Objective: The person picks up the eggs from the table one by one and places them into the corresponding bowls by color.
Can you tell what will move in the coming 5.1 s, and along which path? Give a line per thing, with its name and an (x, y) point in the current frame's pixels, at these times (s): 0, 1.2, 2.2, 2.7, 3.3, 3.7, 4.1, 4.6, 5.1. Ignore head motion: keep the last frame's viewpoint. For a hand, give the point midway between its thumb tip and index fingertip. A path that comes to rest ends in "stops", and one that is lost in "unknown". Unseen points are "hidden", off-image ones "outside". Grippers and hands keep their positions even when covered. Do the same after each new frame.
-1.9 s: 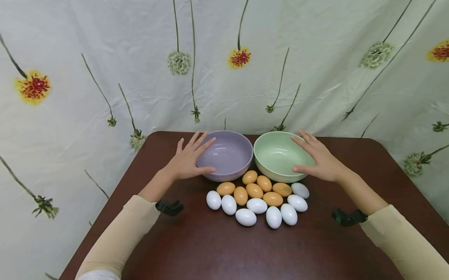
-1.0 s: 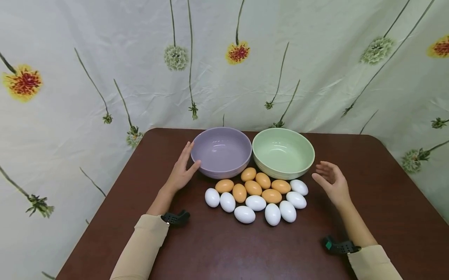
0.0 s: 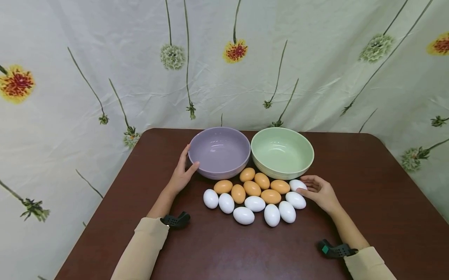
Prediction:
white egg: (298, 187) (301, 186) (307, 179) (303, 166) (285, 156) (273, 152) (262, 150) (247, 148) (231, 149)
right hand: (290, 184) (292, 183) (299, 176) (294, 163) (278, 154) (264, 150) (254, 147) (238, 147) (223, 147)

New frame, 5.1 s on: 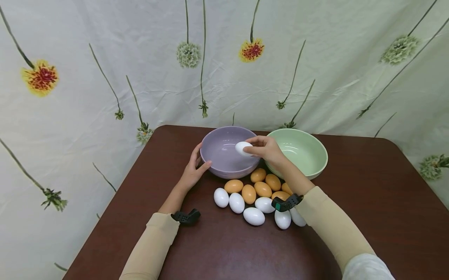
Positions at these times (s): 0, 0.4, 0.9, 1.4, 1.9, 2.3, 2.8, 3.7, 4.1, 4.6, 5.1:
white egg: (244, 149) (237, 151) (229, 153) (228, 153) (230, 156) (230, 161) stops
right hand: (236, 147) (229, 148) (220, 151) (218, 151) (218, 156) (219, 161) (219, 162) (220, 150) (222, 145) (230, 143) (241, 146)

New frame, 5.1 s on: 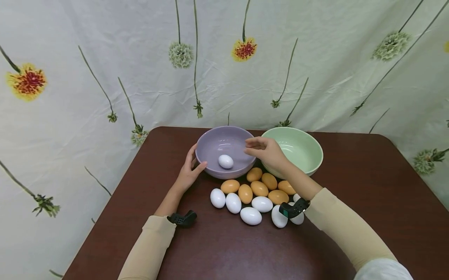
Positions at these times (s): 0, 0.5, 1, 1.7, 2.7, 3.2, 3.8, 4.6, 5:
white egg: (300, 199) (300, 199) (300, 199) (300, 199) (303, 201) (303, 200) (303, 199) (299, 187) (294, 184)
right hand: (236, 146) (253, 154) (269, 165) (286, 180) (292, 196) (291, 198) (291, 198) (288, 186) (282, 184)

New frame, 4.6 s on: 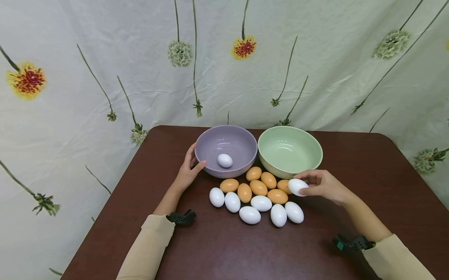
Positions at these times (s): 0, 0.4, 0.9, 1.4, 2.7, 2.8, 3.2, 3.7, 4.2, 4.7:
white egg: (298, 187) (293, 184) (285, 178) (276, 171) (246, 157) (244, 156) (236, 152) (230, 146) (231, 152) (231, 158)
right hand: (287, 185) (282, 183) (275, 178) (266, 171) (238, 156) (236, 155) (227, 150) (222, 146) (221, 151) (223, 160)

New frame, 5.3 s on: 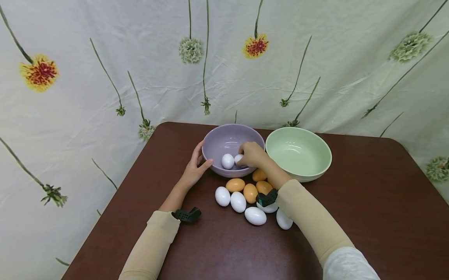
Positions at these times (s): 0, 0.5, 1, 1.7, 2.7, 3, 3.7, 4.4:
right hand: (230, 159) (228, 148) (236, 149) (250, 155) (274, 181) (280, 191) (291, 206) (290, 213)

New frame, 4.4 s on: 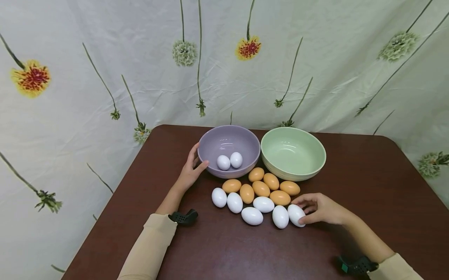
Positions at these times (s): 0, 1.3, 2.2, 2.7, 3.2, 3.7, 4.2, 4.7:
white egg: (297, 215) (290, 197) (271, 178) (260, 169) (251, 162) (240, 152) (234, 149) (231, 156)
right hand: (286, 212) (279, 196) (262, 178) (250, 169) (241, 160) (230, 152) (225, 148) (221, 155)

